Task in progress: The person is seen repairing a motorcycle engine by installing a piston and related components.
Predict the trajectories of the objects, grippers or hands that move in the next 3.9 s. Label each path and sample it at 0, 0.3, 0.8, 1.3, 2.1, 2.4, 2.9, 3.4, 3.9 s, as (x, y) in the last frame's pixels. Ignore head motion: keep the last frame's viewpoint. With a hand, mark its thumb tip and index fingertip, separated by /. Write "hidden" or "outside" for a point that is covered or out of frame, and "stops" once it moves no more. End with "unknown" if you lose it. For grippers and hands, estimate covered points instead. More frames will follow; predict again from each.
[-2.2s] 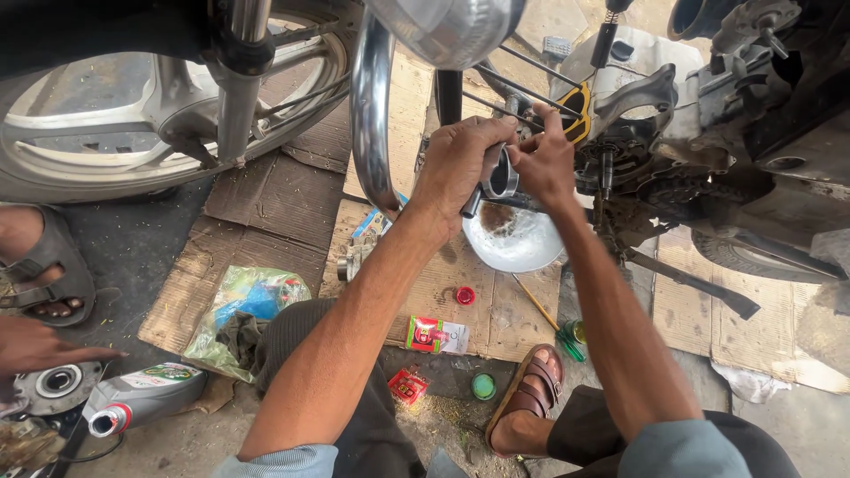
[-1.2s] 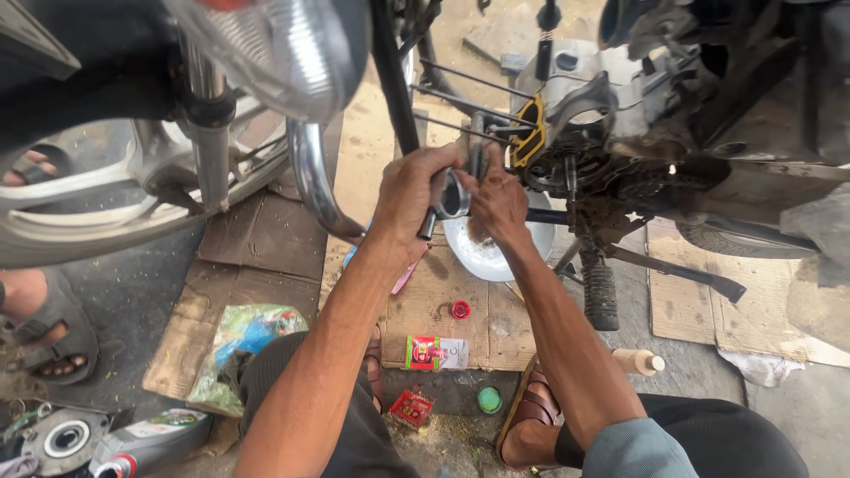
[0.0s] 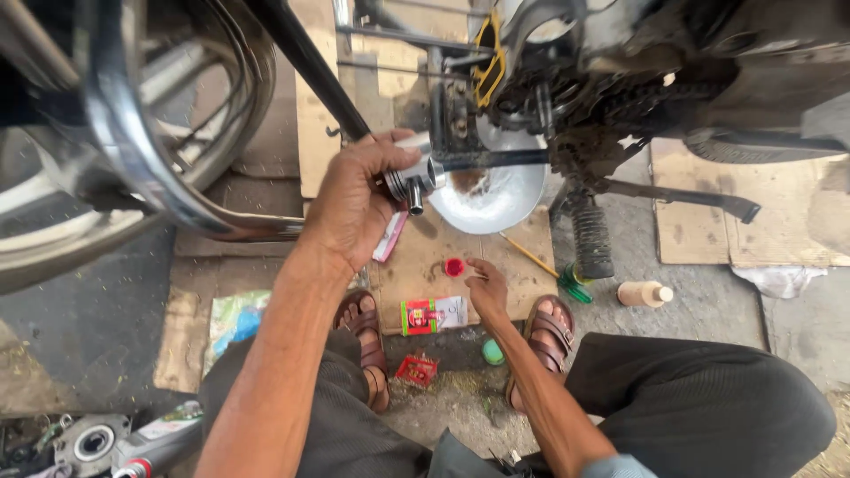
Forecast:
silver piston: (414, 177) (441, 178) (407, 208) (372, 156) (313, 69) (324, 60) (343, 56) (351, 50) (390, 39)
steel piston pin: (414, 198) hidden hidden hidden hidden hidden hidden (347, 81) (389, 67)
dark metal connecting rod: hidden hidden hidden hidden hidden (459, 75) (463, 79) (466, 63) (447, 37)
left hand: (406, 152)/(414, 136) (434, 160)/(446, 148) (403, 191)/(405, 177) (210, 179)/(226, 177) (282, 63)/(292, 61) (300, 54)/(308, 51) (319, 44)/(325, 52) (334, 42)/(338, 37) (375, 26)/(383, 21)
right hand: (469, 280)/(466, 259) (477, 241)/(497, 207) (478, 269)/(479, 231) (464, 189)/(457, 150) (415, 177)/(417, 133) (421, 151)/(447, 93) (426, 127)/(480, 81) (436, 109)/(479, 68) (443, 112)/(483, 57)

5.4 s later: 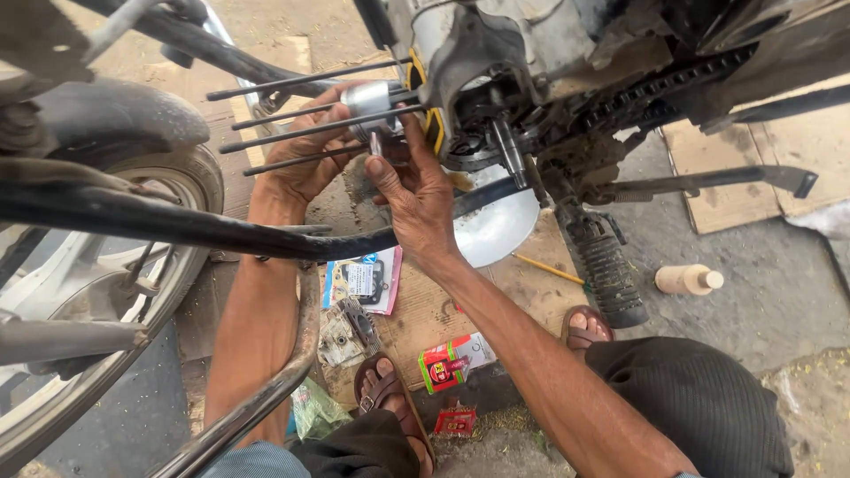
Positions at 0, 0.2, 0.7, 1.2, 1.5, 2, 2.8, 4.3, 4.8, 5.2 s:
silver piston: (369, 108) (367, 105) (373, 97) (378, 96) (375, 94) (382, 93) (388, 99) (382, 94) (374, 96) (374, 97)
steel piston pin: (376, 143) (374, 143) (386, 135) (380, 136) (375, 132) (389, 133) (398, 135) (393, 129) (381, 135) (386, 133)
left hand: (342, 110)/(370, 87) (340, 106)/(373, 78) (351, 103)/(375, 73) (348, 96)/(390, 71) (346, 90)/(388, 79) (351, 93)/(390, 75) (359, 102)/(393, 83) (349, 97)/(384, 86) (340, 90)/(376, 87) (341, 93)/(373, 83)
right hand: (372, 165)/(404, 110) (378, 165)/(405, 111) (391, 151)/(409, 107) (379, 154)/(412, 104) (375, 156)/(409, 104) (393, 154)/(411, 108) (401, 147)/(405, 116) (399, 143)/(400, 116) (387, 143)/(399, 121) (393, 139)/(398, 119)

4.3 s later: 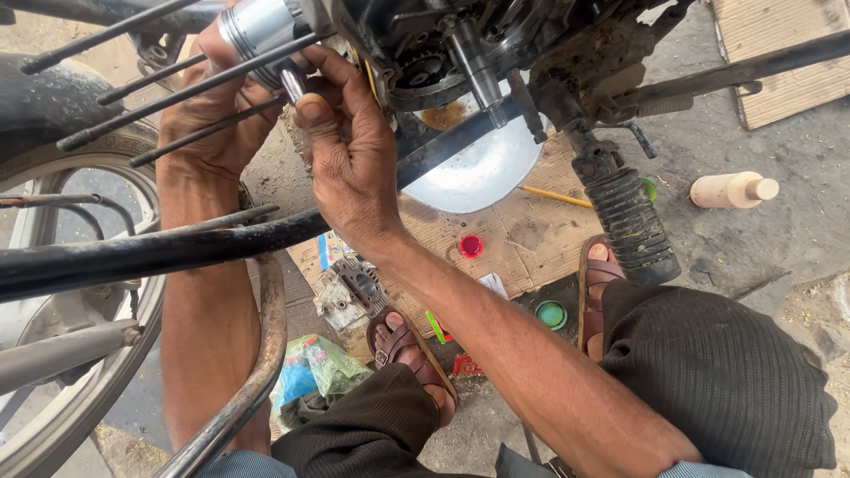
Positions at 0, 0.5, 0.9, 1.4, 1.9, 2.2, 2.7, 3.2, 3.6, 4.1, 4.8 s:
silver piston: (263, 36) (262, 39) (263, 40) (213, 63) (201, 88) (164, 94) (167, 85) (185, 81) (187, 83) (174, 99) (225, 98)
steel piston pin: (292, 85) (281, 96) (288, 91) (269, 105) hidden hidden hidden hidden hidden hidden hidden
dark metal connecting rod: hidden hidden hidden (297, 43) (273, 55) stops
left hand: (207, 53)/(267, 21) (203, 42)/(260, 25) (202, 49)/(257, 18) (172, 83)/(247, 8) (181, 75)/(250, 29) (165, 82)/(237, 28) (162, 64)/(234, 17) (179, 68)/(239, 19) (180, 61)/(248, 19) (168, 75)/(233, 23) (200, 89)/(248, 45)
right hand: (299, 107)/(301, 62) (286, 108)/(295, 73) (295, 100)/(295, 70) (281, 98)/(281, 72) (255, 118)/(258, 93) (236, 125)/(250, 108) (210, 213)/(239, 221) (177, 234)/(193, 220) (177, 248)/(183, 216) (213, 273)/(210, 244) (296, 306)/(290, 297)

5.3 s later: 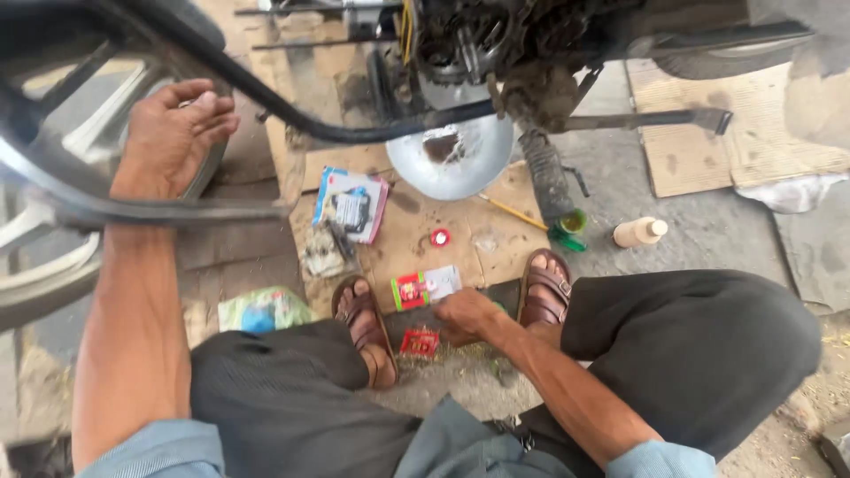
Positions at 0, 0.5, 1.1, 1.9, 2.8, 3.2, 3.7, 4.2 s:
long yellow screwdriver with green handle: (531, 220) (531, 220) (531, 220) (531, 220) (531, 220) (531, 220) (531, 220) (509, 220)
small wire circlip: (449, 287) (449, 287) (449, 287) (448, 289) (432, 239) (412, 234) (377, 237) (379, 228)
left hand: (215, 92)/(216, 81) (329, 300)/(305, 260) (380, 288)/(363, 248) (381, 291)/(363, 245) (416, 249)/(419, 251) (400, 251)/(393, 244) (370, 232)/(365, 231) (372, 219)/(364, 220)
right hand: (448, 328)/(448, 316) (486, 302)/(489, 298) (444, 294)/(449, 287) (446, 294)/(451, 283) (432, 251)/(449, 236) (466, 237)/(466, 234) (517, 243)/(517, 236) (523, 226)/(521, 220)

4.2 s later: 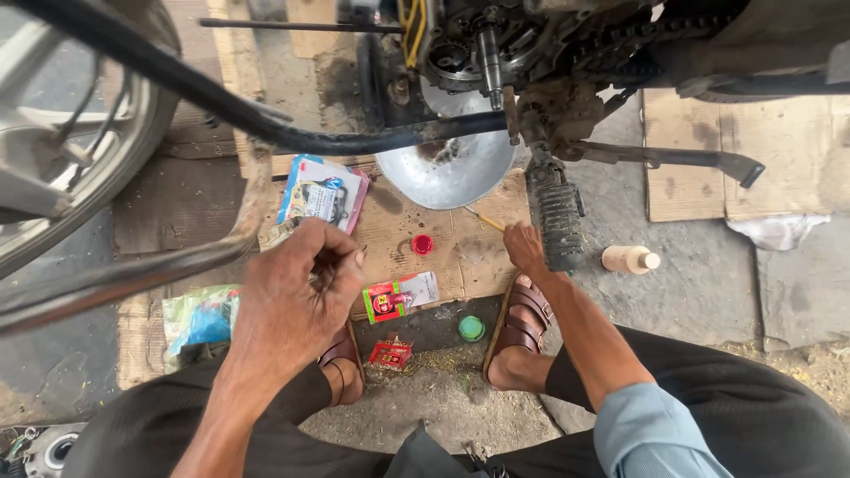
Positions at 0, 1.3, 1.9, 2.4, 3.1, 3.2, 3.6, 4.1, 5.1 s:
silver piston: (359, 8) (359, 8) (359, 8) (359, 8) outside outside outside hidden hidden
long yellow screwdriver with green handle: (499, 227) hidden (477, 328) outside outside outside outside hidden hidden
small wire circlip: (363, 251) (350, 200) (450, 169) (385, 45) hidden hidden hidden hidden hidden
left hand: (357, 257)/(348, 256) (331, 196)/(342, 202) (440, 164)/(437, 165) (372, 46)/(348, 15) outside outside outside (231, 95)/(214, 60) (286, 75)/(266, 42)
right hand: (514, 237)/(512, 231) (504, 382)/(489, 345) (453, 182)/(455, 173) (391, 48)/(394, 41) outside outside outside outside (315, 12)/outside

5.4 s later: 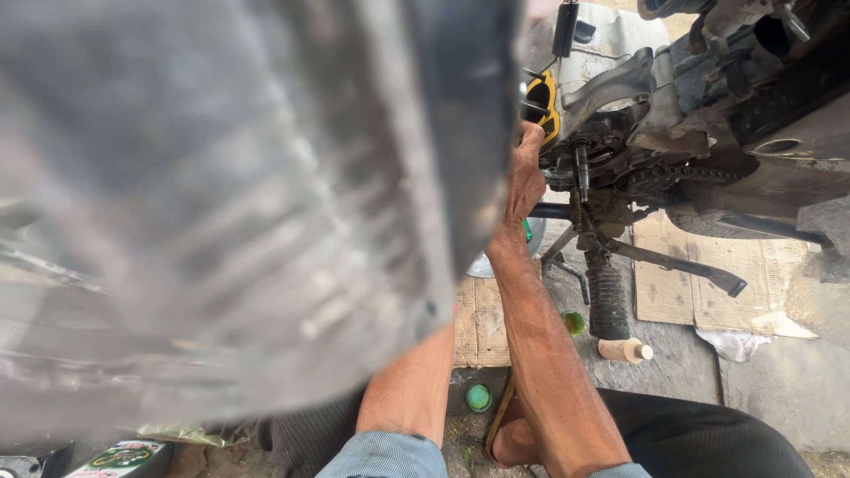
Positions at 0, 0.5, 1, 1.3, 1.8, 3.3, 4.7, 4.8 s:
long yellow screwdriver with green handle: hidden (515, 181) (514, 223) (500, 298) (504, 282) (489, 237) (496, 249) (493, 250)
left hand: (487, 130)/(469, 105) (490, 134)/(470, 111) (492, 140)/(473, 117) (493, 143)/(475, 121) (488, 143)/(473, 122) (492, 142)/(477, 122) stops
right hand: (462, 143)/(490, 126) (492, 189)/(477, 193) (498, 236)/(460, 243) (484, 309)/(478, 300) (494, 351)/(509, 314) (485, 291)/(489, 261) (500, 303)/(502, 273) (501, 302)/(499, 273)

